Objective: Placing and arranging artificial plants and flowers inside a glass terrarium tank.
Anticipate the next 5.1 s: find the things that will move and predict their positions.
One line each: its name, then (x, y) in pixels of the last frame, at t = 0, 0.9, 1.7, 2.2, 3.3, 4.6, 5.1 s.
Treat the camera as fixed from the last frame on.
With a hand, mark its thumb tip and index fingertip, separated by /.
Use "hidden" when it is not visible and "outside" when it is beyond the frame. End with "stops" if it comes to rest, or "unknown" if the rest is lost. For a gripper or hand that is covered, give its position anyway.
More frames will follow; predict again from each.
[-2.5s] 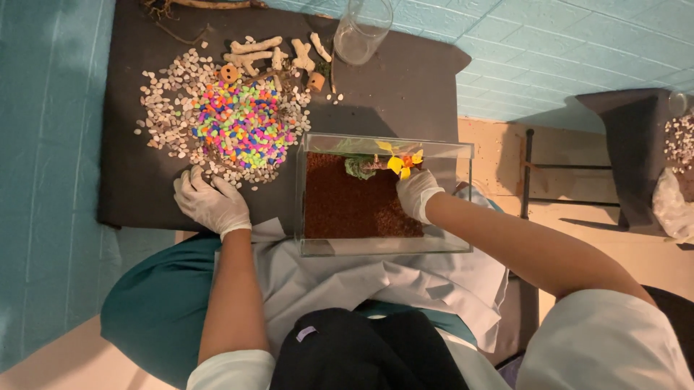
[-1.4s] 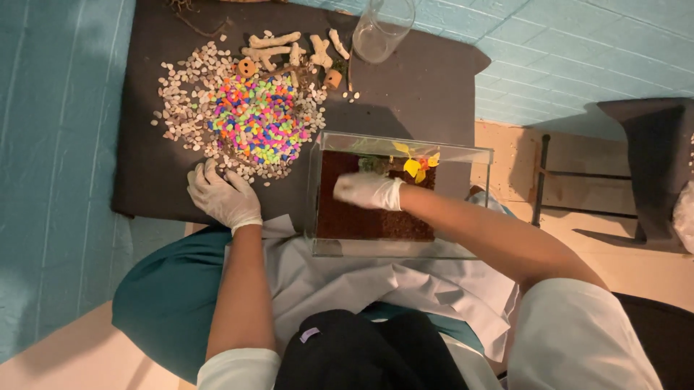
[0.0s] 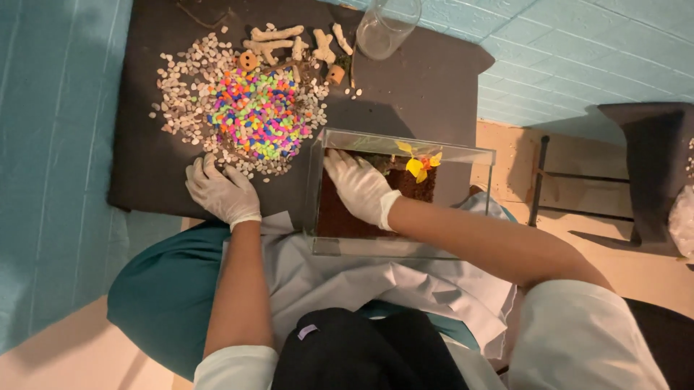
right hand: (341, 188)/(326, 159) (367, 224)/(339, 197) (342, 226)/(326, 228) (384, 205)/(363, 204) (425, 236)/(424, 242) (398, 197)/(399, 173) (388, 226)/(384, 222)

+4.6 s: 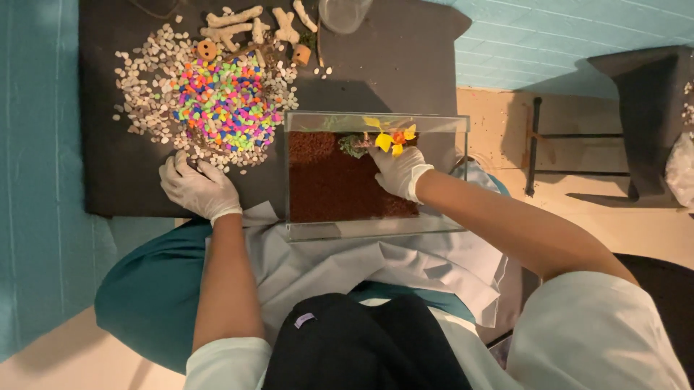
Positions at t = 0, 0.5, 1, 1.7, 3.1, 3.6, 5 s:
left hand: (197, 163)/(182, 152) (199, 164)/(181, 153) (202, 164)/(181, 154) (201, 164)/(180, 154) (198, 162)/(179, 153) (200, 163)/(179, 152) (198, 177)/(166, 167)
right hand: (378, 177)/(377, 153) (371, 207)/(367, 204) (313, 211)/(308, 206) (314, 186)/(299, 144) (322, 214)/(294, 218) (312, 217)/(309, 216) (363, 192)/(363, 190)

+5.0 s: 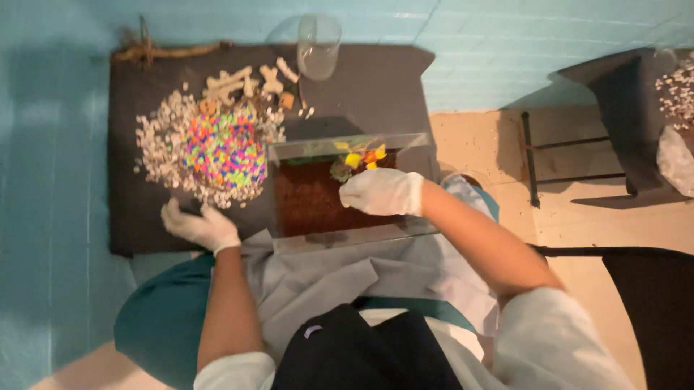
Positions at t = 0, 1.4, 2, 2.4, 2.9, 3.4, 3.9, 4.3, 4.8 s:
left hand: (201, 208)/(173, 201) (372, 168)/(377, 161) (384, 166)/(391, 163) (390, 189)/(394, 193) (400, 193)/(405, 201) (409, 203)/(410, 211) (399, 199)/(402, 206) (377, 161)/(387, 157) (382, 167)/(392, 175)
right hand: (339, 202)/(341, 202) (456, 128)/(437, 130) (457, 129)/(438, 132) (457, 129)/(440, 131) (456, 128)/(438, 131) (457, 125)/(438, 129) (457, 126)/(437, 129) stops

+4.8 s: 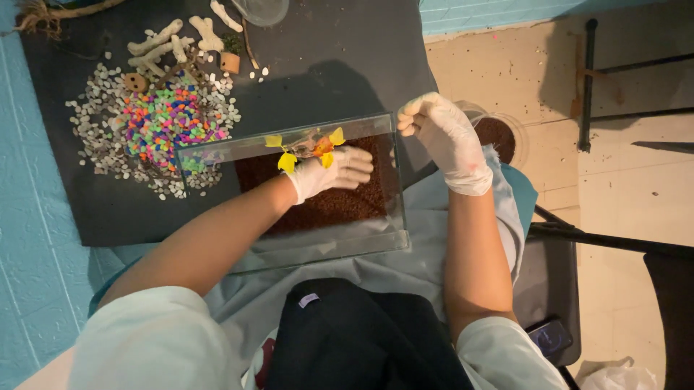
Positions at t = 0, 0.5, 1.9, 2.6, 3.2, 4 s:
left hand: (354, 151)/(372, 157) (352, 181)/(368, 197) (182, 173)/(136, 170) stops
right hand: (434, 108)/(407, 109) (435, 107)/(407, 109) (300, 217)/(260, 184) (253, 231)/(230, 192) (273, 229)/(249, 224) (252, 209)/(251, 210)

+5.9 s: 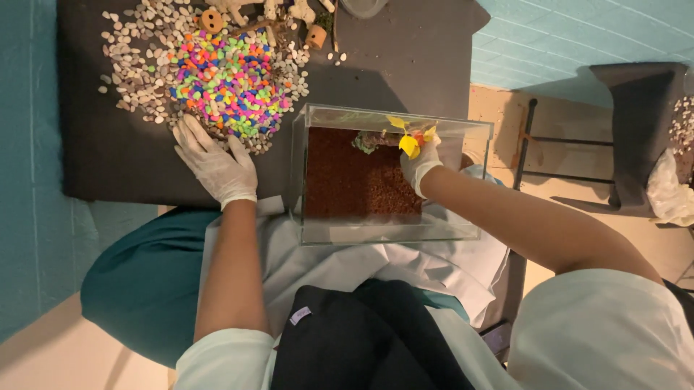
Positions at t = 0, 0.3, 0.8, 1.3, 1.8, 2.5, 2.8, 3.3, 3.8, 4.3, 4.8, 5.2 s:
right hand: (415, 168)/(412, 159) (407, 199)/(412, 198) (324, 206)/(323, 210) (334, 190)/(333, 198) (314, 199)/(313, 207) (320, 162)/(310, 132) (336, 170)/(338, 131) (337, 178)/(356, 133) (323, 169)/(317, 129) (309, 192)/(301, 148) (323, 218)/(297, 193) (327, 212)/(300, 193)

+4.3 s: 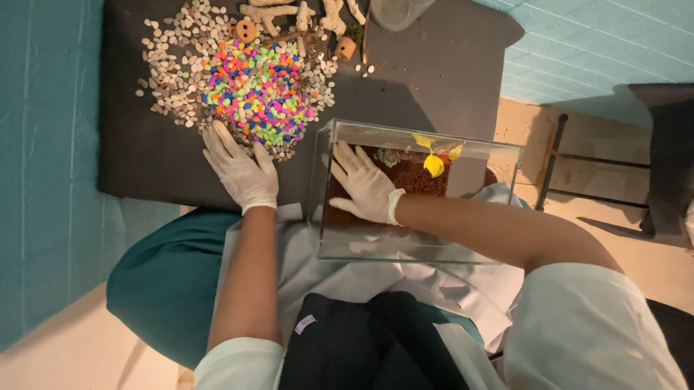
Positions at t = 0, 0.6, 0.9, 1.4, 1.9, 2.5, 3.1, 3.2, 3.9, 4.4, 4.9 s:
left hand: (257, 143)/(216, 124) (259, 142)/(217, 124) (260, 143)/(218, 125) (255, 154)/(213, 134) (424, 227)/(442, 208) (404, 194)/(429, 160) (435, 204)/(445, 160) (437, 204)/(448, 162) (412, 225)/(439, 225) (410, 223)/(438, 215) (417, 214)/(446, 189)
right hand: (329, 202)/(324, 158) (341, 229)/(317, 202) (345, 223)/(321, 202) (449, 192)/(440, 181) (475, 129)/(483, 114) (450, 127)/(458, 108) (454, 130)/(462, 109) (457, 129)/(464, 109) stops

